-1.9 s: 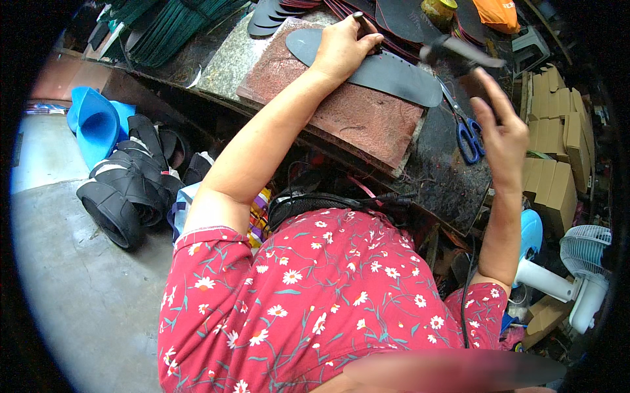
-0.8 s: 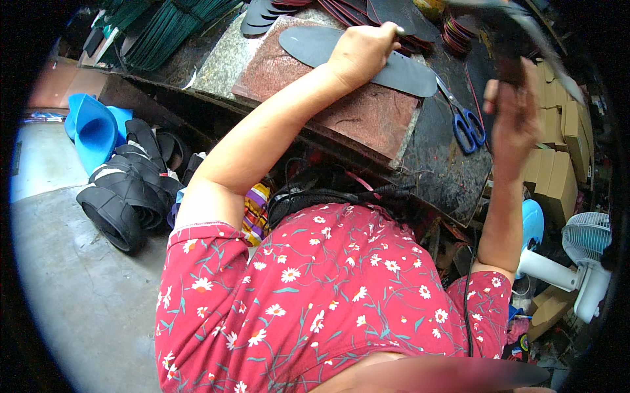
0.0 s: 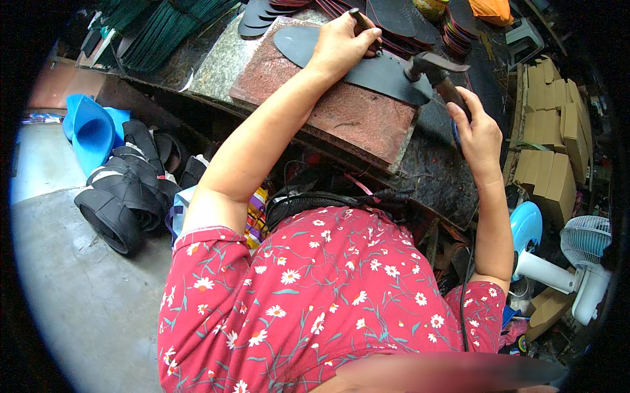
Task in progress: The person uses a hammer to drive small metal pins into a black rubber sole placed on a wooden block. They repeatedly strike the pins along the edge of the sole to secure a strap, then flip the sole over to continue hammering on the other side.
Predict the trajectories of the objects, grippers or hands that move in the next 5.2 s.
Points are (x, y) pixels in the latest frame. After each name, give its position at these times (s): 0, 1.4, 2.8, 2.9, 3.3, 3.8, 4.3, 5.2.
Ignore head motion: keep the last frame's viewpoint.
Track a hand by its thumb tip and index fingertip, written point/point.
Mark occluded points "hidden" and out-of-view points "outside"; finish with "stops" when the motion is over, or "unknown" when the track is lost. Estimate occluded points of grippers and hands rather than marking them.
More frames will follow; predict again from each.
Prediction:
claw hammer: (442, 84) (523, 73) (549, 67) (443, 57) (450, 83) (453, 79) (537, 78) (466, 75)
metal punch tool: (363, 23) (383, 31) (381, 32) (389, 37) (356, 24) (370, 25) (391, 32) (404, 40)
left hand: (379, 31)/(373, 32) (400, 47)/(391, 40) (384, 44)/(375, 34) (387, 47)/(378, 37) (371, 33)/(366, 32) (381, 36)/(372, 32) (398, 47)/(388, 36) (407, 52)/(397, 43)
right hand: (451, 103)/(456, 88) (517, 104)/(527, 74) (527, 84)/(534, 47) (466, 79)/(471, 48) (460, 101)/(465, 75) (462, 101)/(468, 75) (510, 97)/(529, 66) (465, 102)/(471, 79)

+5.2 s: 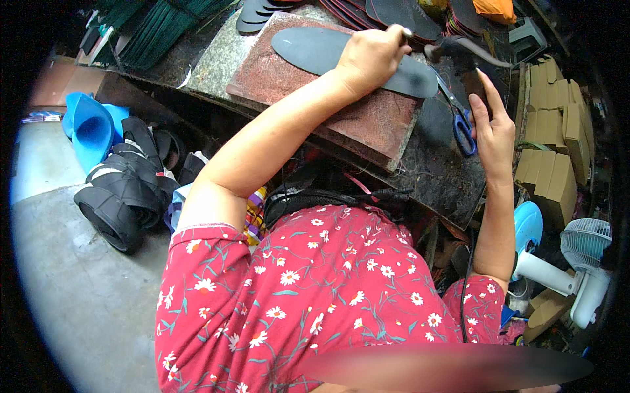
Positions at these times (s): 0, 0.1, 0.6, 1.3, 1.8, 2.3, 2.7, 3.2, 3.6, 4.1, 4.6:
claw hammer: (468, 73) (453, 81) (447, 78) (446, 75) (449, 72) (489, 58) (467, 67) (463, 66) (443, 75) (532, 62) (454, 73)
metal punch tool: (405, 36) (385, 24) (350, 20) (360, 21) (389, 30) (374, 23) (409, 41) (395, 30) (351, 14) (380, 23) (367, 23)
left hand: (408, 49)/(398, 39) (397, 32)/(387, 29) (369, 29)/(364, 28) (372, 27)/(367, 27) (394, 43)/(384, 29) (385, 34)/(378, 32) (408, 51)/(399, 37) (404, 43)/(393, 33) (365, 20)/(360, 23) (391, 40)/(380, 31) (386, 33)/(378, 33)
right hand: (467, 100)/(473, 77) (459, 100)/(466, 76) (461, 97)/(463, 73) (456, 96)/(459, 74) (455, 90)/(460, 64) (496, 91)/(501, 63) (473, 94)/(480, 66) (464, 89)/(469, 65) (451, 97)/(455, 74) (503, 84)/(514, 47) (465, 92)/(469, 65)

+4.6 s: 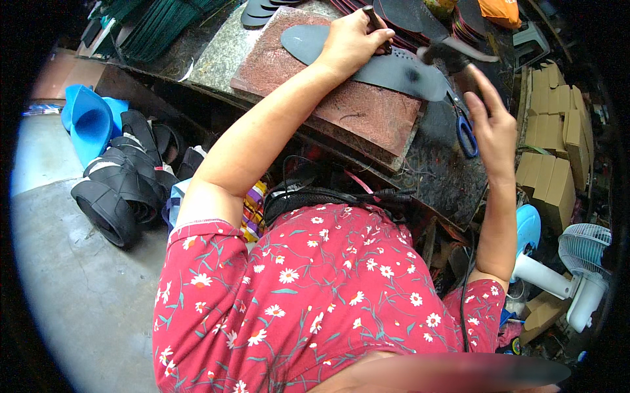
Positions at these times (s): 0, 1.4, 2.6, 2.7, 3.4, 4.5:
claw hammer: (461, 75) (472, 73) (446, 160) stops
metal punch tool: (374, 22) (415, 47) outside outside (368, 16) (360, 7)
black sole with red underside: (366, 66) (366, 66) (522, 4) outside (400, 2) (400, 2)
black sole with red underside: (494, 100) (494, 100) (494, 100) (494, 100) (494, 100) (563, 97)
left hand: (393, 33)/(384, 32) (412, 55)/(403, 42) outside outside (386, 28)/(378, 23) (376, 12)/(367, 11)
right hand: (470, 94)/(475, 68) (476, 105)/(485, 80) (523, 28)/(526, 11) (512, 22)/(516, 5) (486, 143)/(497, 126) (579, 195)/(578, 162)

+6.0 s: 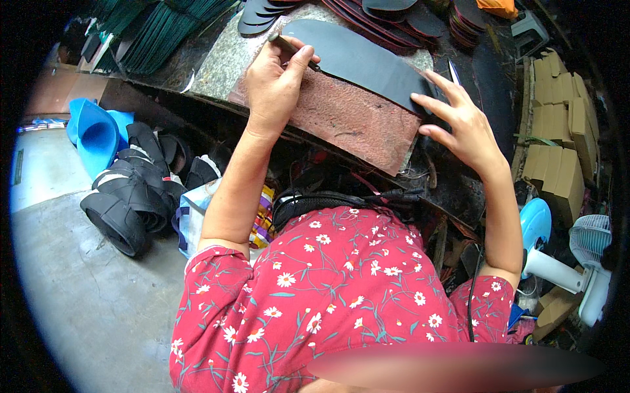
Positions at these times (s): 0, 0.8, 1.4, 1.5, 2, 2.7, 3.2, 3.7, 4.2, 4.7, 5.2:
claw hammer: (443, 169) (477, 94) (454, 93) (452, 92) (452, 90) (444, 79) (552, 85) (453, 81) (457, 86) (486, 74) (560, 99)
metal punch tool: (291, 51) (366, 47) (361, 38) (347, 19) (346, 24) (344, 20) (388, 29) (364, 26) (369, 24) (415, 43) (400, 35)
left hand: (310, 48)/(305, 48) (380, 55)/(368, 49) (376, 39)/(370, 37) (354, 22)/(352, 28) (363, 29)/(359, 29) (361, 23)/(355, 25) (392, 42)/(383, 31) (381, 33)/(374, 31) (388, 31)/(380, 30) (413, 58)/(402, 48) (410, 50)/(400, 42)
right hand: (425, 126)/(420, 94) (497, 117)/(492, 105) (464, 115)/(467, 95) (463, 114)/(466, 95) (463, 112)/(465, 93) (455, 100)/(456, 77) (541, 98)/(555, 60) (466, 99)/(467, 75) (468, 105)/(470, 80) (489, 98)/(493, 66) (542, 118)/(548, 82)

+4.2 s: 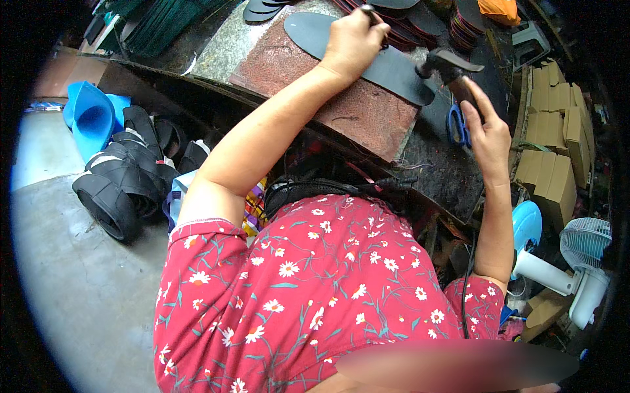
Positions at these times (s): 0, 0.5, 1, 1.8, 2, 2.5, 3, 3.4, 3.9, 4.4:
claw hammer: (455, 83) (483, 70) (554, 95) (479, 85) (453, 94) (456, 94) (457, 98) (455, 98) (510, 56) (445, 72)
metal punch tool: (373, 20) (416, 40) (402, 31) (410, 35) (360, 6) outside (352, 15) (347, 10) (357, 13) (349, 10)
left hand: (391, 27)/(383, 26) (413, 54)/(404, 44) (411, 46)/(402, 38) (418, 45)/(407, 39) (373, 3)/(375, 11) outside/(373, 5) (369, 21)/(363, 20) (367, 17)/(360, 15) (374, 24)/(366, 19) (370, 14)/(368, 16)
right hand: (465, 102)/(468, 79) (485, 95)/(492, 65) (537, 116)/(544, 83) (479, 109)/(481, 89) (463, 113)/(464, 93) (464, 114)/(465, 95) (462, 117)/(465, 98) (463, 116)/(464, 99) (517, 86)/(515, 58) (457, 91)/(459, 73)

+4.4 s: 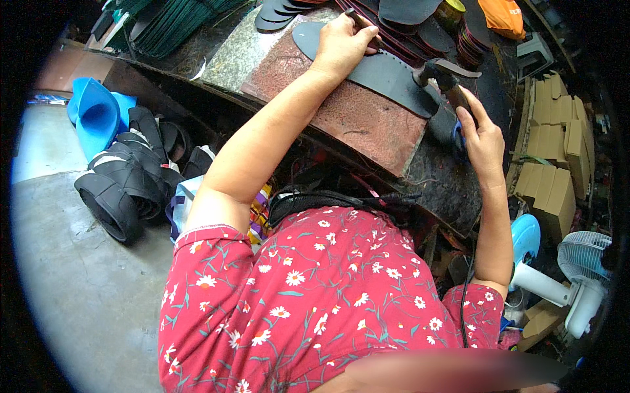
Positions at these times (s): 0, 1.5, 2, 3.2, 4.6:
claw hammer: (451, 88) (458, 96) (498, 86) (458, 101) (488, 73)
metal punch tool: (360, 24) (378, 30) (425, 55) (357, 11) (416, 46)
left hand: (380, 28)/(378, 30) (391, 35)/(388, 39) (422, 66)/(416, 54) (378, 19)/(374, 22) (412, 58)/(404, 45)
right hand: (462, 108)/(464, 89) (465, 116)/(469, 97) (495, 112)/(501, 83) (464, 122)/(470, 100) (491, 101)/(493, 70)

